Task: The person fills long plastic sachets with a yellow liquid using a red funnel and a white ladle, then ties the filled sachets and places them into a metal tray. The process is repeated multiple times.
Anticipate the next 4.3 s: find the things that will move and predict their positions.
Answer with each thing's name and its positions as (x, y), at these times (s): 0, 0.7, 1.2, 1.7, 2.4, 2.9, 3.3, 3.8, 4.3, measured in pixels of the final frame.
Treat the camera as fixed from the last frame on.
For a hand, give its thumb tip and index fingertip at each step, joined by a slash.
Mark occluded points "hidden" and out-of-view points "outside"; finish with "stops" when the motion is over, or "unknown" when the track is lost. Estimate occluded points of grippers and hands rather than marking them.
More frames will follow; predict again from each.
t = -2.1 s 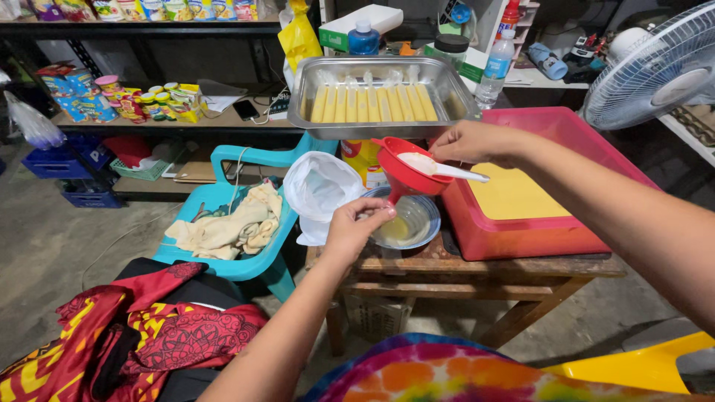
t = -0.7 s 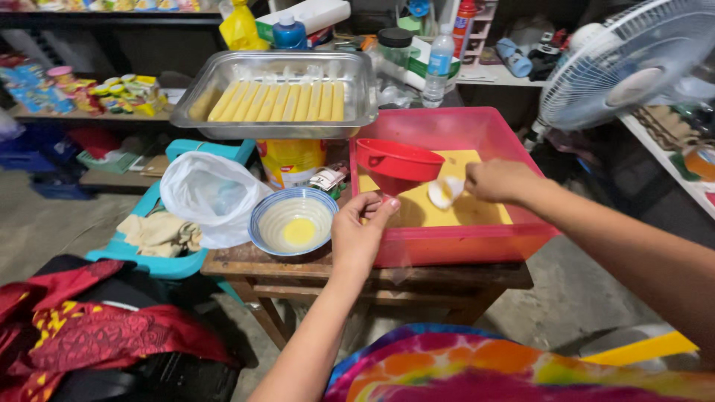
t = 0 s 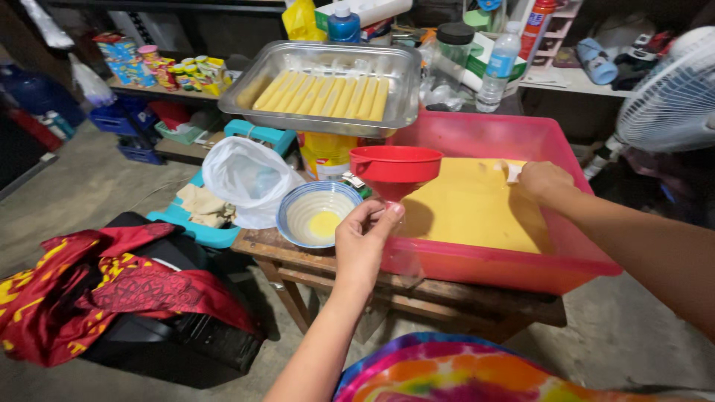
red funnel: (394, 170) (410, 149) (425, 135) (442, 118) (428, 132) (429, 160) (425, 153) (426, 144) (401, 143)
white ladle: (512, 172) (451, 177) (523, 171) (509, 162) (456, 169) (462, 127) (470, 97) (449, 115) (397, 96)
long plastic sachet: (404, 248) (419, 246) (434, 240) (438, 231) (432, 237) (426, 252) (411, 236) (420, 235) (386, 244)
left hand: (397, 209)/(396, 209) (411, 199)/(412, 190) (422, 185)/(423, 176) (434, 173)/(433, 165) (425, 183)/(423, 176) (421, 204)/(421, 195) (420, 195)/(414, 189) (420, 184)/(410, 178) (394, 186)/(393, 177)
right hand: (518, 181)/(529, 179) (464, 180)/(471, 181) (521, 173)/(540, 178) (506, 170)/(515, 178) (457, 157)/(458, 161) (495, 141)/(485, 153) (526, 111)/(517, 127) (517, 120)/(512, 127) (468, 129)/(474, 118)

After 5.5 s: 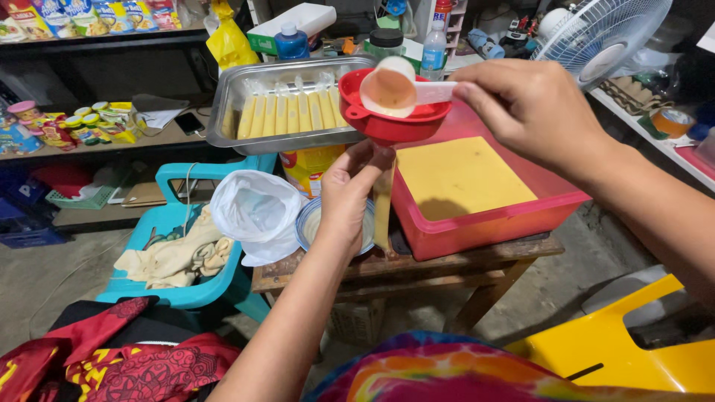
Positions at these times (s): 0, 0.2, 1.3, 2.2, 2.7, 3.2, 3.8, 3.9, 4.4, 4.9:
red funnel: (393, 115) (382, 108) (349, 43) (346, 156) (339, 217) (353, 230) stops
white ladle: (398, 89) (391, 87) (374, 26) (356, 154) (344, 222) (359, 228) stops
long plastic sachet: (382, 201) (380, 199) (348, 170) (288, 207) (282, 220) (314, 222) (350, 169) (357, 162) (420, 115) (456, 106)
left hand: (385, 154)/(383, 140) (378, 150)/(377, 138) (344, 109)/(349, 102) (280, 140)/(284, 125) (273, 161)/(275, 143) (307, 164)/(305, 140) (350, 104)/(317, 75) (364, 83)/(332, 57) (416, 20)/(457, 50) (483, 11)/(483, 58)
right hand: (461, 89)/(454, 76) (466, 41)/(429, 54) (387, 5)/(375, 26) (374, 130)/(364, 133) (346, 191)/(337, 186) (338, 161)/(338, 165) (365, 56)/(348, 55) (371, 58)/(356, 63) outside outside

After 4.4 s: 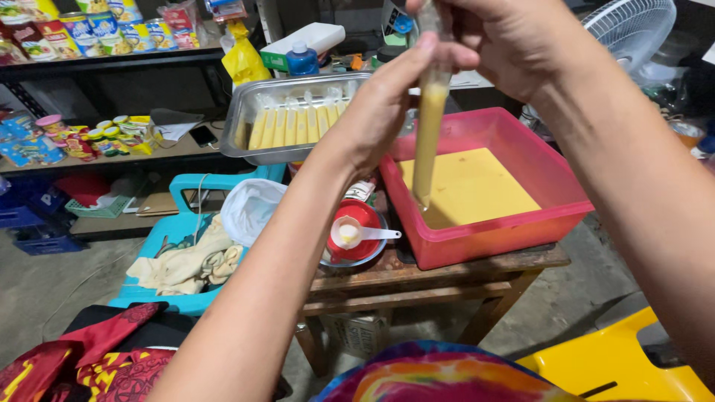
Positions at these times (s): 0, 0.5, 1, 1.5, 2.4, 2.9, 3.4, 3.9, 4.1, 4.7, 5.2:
long plastic sachet: (429, 123) (464, 116) (444, 95) (437, 115) (427, 117) (425, 128) (387, 172) (420, 147) (421, 140) (384, 153) (360, 124)
left hand: (426, 38)/(464, 64) (488, 30)/(489, 72) (422, 25)/(431, 49) (398, 60)/(411, 69) (386, 70)/(400, 71) (399, 83)/(412, 83) (440, 92)/(443, 114) (400, 70)/(419, 70) (428, 77)/(438, 79) (380, 95)/(394, 96) (352, 49)/(367, 63)
right hand: outside/(436, 3) outside (499, 121)/(449, 159) (475, 151)/(467, 154) (462, 162)/(445, 167) (453, 194)/(447, 181) (435, 75)/(422, 82) (435, 87)/(432, 84) (438, 65)/(438, 65) (397, 96)/(391, 88) (362, 60)/(365, 62)

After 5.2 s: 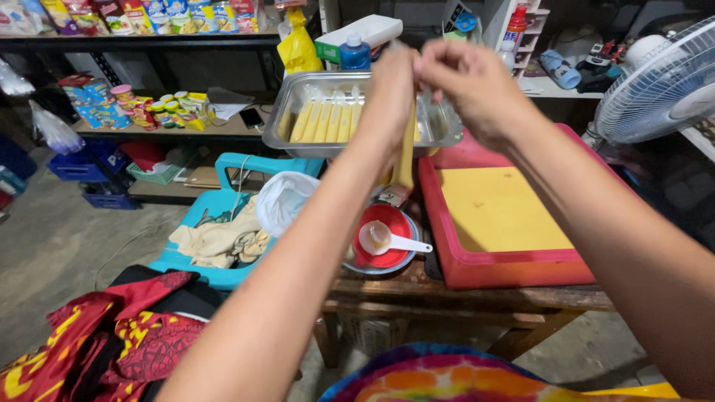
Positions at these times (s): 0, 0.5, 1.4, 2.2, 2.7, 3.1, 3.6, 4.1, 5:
long plastic sachet: (406, 134) (406, 84) (418, 113) (416, 105) (411, 103) (407, 106) (407, 110) (411, 106) (413, 105)
left hand: (407, 53)/(422, 69) (412, 21)/(420, 27) (409, 59)/(416, 60) (415, 64)/(414, 72) (416, 69)/(413, 68) (416, 71)/(406, 69) (413, 70)/(407, 76) (412, 73)/(416, 72) (418, 69)/(414, 68)
right hand: (417, 68)/(420, 70) (416, 26)/(421, 26) (419, 63)/(421, 62) (420, 62)/(424, 62) (422, 67)/(426, 62) (419, 70)/(423, 64) (420, 73)/(423, 70) (420, 71)/(419, 73) (422, 65)/(423, 64)

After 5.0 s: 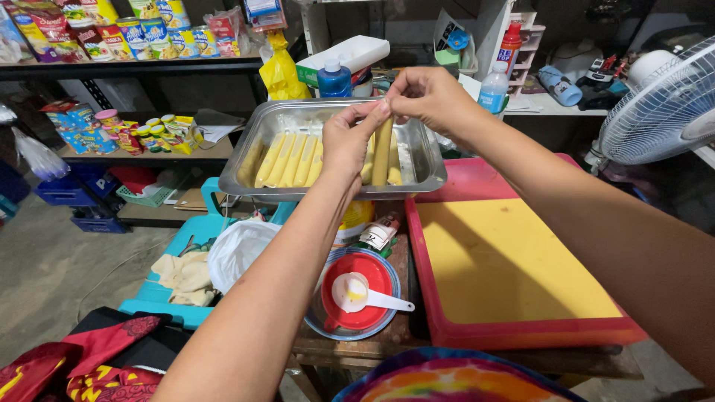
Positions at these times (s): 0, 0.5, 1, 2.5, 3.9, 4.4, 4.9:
long plastic sachet: (382, 147) (381, 147) (378, 147) (380, 147) (382, 156) (378, 165) (378, 165)
left hand: (386, 108)/(384, 105) (388, 103)/(384, 97) (385, 104)/(381, 99) (389, 103)/(380, 101) (262, 231)/(248, 219) (234, 268)/(219, 262) (234, 267)/(224, 259)
right hand: (388, 105)/(390, 103) (388, 100)/(390, 101) (392, 85)/(386, 91) (380, 73)/(382, 90) (373, 153)/(390, 146) (278, 274)/(279, 270) (278, 273)/(279, 272)

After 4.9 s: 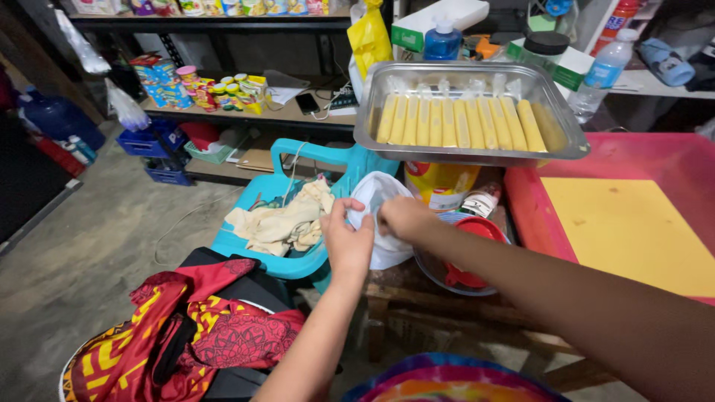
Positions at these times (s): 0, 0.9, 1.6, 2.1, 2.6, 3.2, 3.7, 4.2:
long plastic sachet: hidden (415, 157) (435, 192) (424, 204) (390, 213) (395, 222) (378, 233) (406, 255)
left hand: (367, 216)/(359, 208) (387, 140)/(382, 135) (366, 182)/(369, 164) (334, 184)/(348, 173) (391, 227)/(380, 204) (391, 225)/(394, 219) (381, 223)/(383, 230) (402, 239)/(399, 248)
right hand: (388, 230)/(387, 229) (449, 168)/(432, 169) (509, 194)/(496, 202) (504, 239)/(490, 230) (400, 216)/(396, 214) (401, 229)/(406, 223) (396, 233)/(393, 236) (411, 241)/(413, 249)

